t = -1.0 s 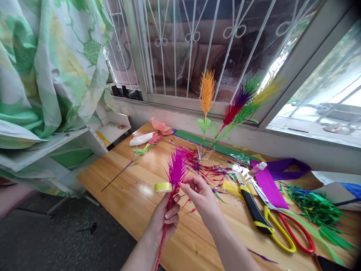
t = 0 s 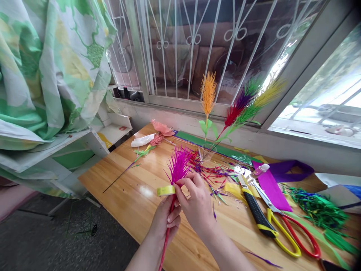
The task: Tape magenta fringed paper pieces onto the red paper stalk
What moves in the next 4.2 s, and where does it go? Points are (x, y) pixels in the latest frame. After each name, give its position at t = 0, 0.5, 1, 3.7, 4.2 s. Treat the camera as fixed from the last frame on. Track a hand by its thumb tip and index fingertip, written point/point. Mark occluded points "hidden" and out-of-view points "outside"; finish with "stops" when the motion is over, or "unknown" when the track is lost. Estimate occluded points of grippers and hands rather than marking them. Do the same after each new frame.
yellowish tape roll: (166, 190) (162, 189) (163, 191) hidden (178, 208)
left hand: (173, 191)/(176, 199) (172, 194)/(174, 198) (172, 194)/(174, 196) (163, 192)/(173, 200) (163, 195)/(169, 199)

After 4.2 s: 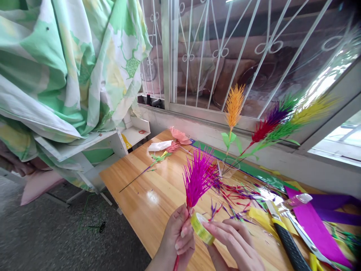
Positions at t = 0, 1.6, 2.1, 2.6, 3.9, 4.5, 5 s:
red paper stalk with magenta fringed head: (192, 202) (180, 194) (179, 201) (178, 208) (165, 225) (171, 221) (180, 208)
yellowish tape roll: (202, 228) (188, 204) (183, 200) (177, 203) (163, 246) (184, 253) (169, 222)
left hand: (185, 209)/(190, 214) (180, 197)/(178, 206) (177, 203)/(174, 211) (176, 213)/(177, 212) (162, 239)/(161, 241) (166, 229)/(174, 232) (180, 219)/(180, 226)
right hand: (211, 238)/(205, 227) (198, 230)/(199, 218) unknown

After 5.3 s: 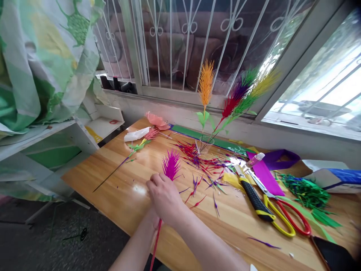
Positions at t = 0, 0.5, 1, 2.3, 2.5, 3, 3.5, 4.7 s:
yellowish tape roll: (153, 195) (154, 183) (157, 185) (160, 183) stops
small magenta fringed paper piece: hidden (190, 196) (194, 187) (171, 174) (171, 175) stops
left hand: (177, 179)/(185, 180) (164, 185)/(166, 183) (165, 185)/(171, 183) (166, 183)/(176, 183) (166, 182)/(176, 183) (169, 182)/(175, 185) (168, 181)/(175, 186) (168, 181)/(174, 188)
right hand: (149, 191)/(146, 191) (200, 183)/(198, 182) (197, 189)/(192, 187) (172, 174)/(171, 179) (172, 175)/(171, 181) stops

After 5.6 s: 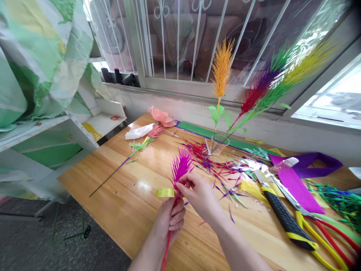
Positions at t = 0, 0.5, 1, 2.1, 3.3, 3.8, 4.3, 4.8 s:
red paper stalk with magenta fringed head: (177, 185) (177, 185) (176, 188) (179, 188) (177, 179) (175, 173) (174, 167) (171, 173)
yellowish tape roll: (165, 193) (168, 194) (177, 204) (193, 201) (182, 190) (168, 187) (164, 182) (161, 179)
left hand: (174, 192)/(180, 202) (178, 192)/(179, 203) (179, 195)/(180, 205) (175, 189)/(182, 194) (180, 183)/(179, 185) unknown
right hand: (179, 184)/(179, 187) (180, 185)/(179, 185) (182, 212)/(173, 198) (204, 208)/(194, 199) (188, 198)/(181, 192) (174, 192)/(162, 184) (159, 197)/(149, 188) (222, 167)/(225, 172)

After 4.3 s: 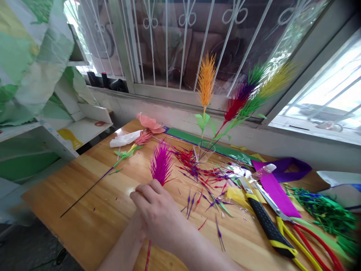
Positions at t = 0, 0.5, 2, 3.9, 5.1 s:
red paper stalk with magenta fringed head: (160, 178) (157, 184) (156, 183) (157, 183) (161, 187)
yellowish tape roll: (148, 196) (146, 192) (144, 191) (152, 195) (172, 199)
small magenta fringed paper piece: hidden (209, 178) (156, 179) hidden hidden
left hand: (138, 196)/(139, 189) (156, 193)/(156, 191) (155, 192)/(154, 192) (160, 195)/(158, 201) (160, 190)/(163, 197)
right hand: (139, 215)/(129, 204) (208, 175)/(211, 180) (155, 177)/(159, 180) (158, 204)/(149, 195) (181, 208)/(171, 200)

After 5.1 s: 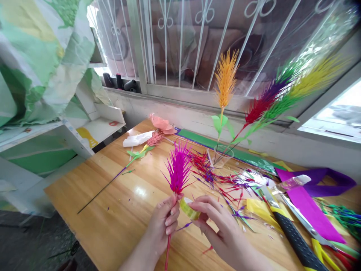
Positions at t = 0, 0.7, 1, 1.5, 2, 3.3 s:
yellowish tape roll: (190, 209) (188, 209) (188, 209) (186, 211) (187, 217) (190, 211)
right hand: (200, 220)/(189, 209) (192, 219)/(191, 211) (189, 219)/(191, 213) (187, 218)/(190, 213) (186, 223)/(190, 223) (188, 215)/(194, 214)

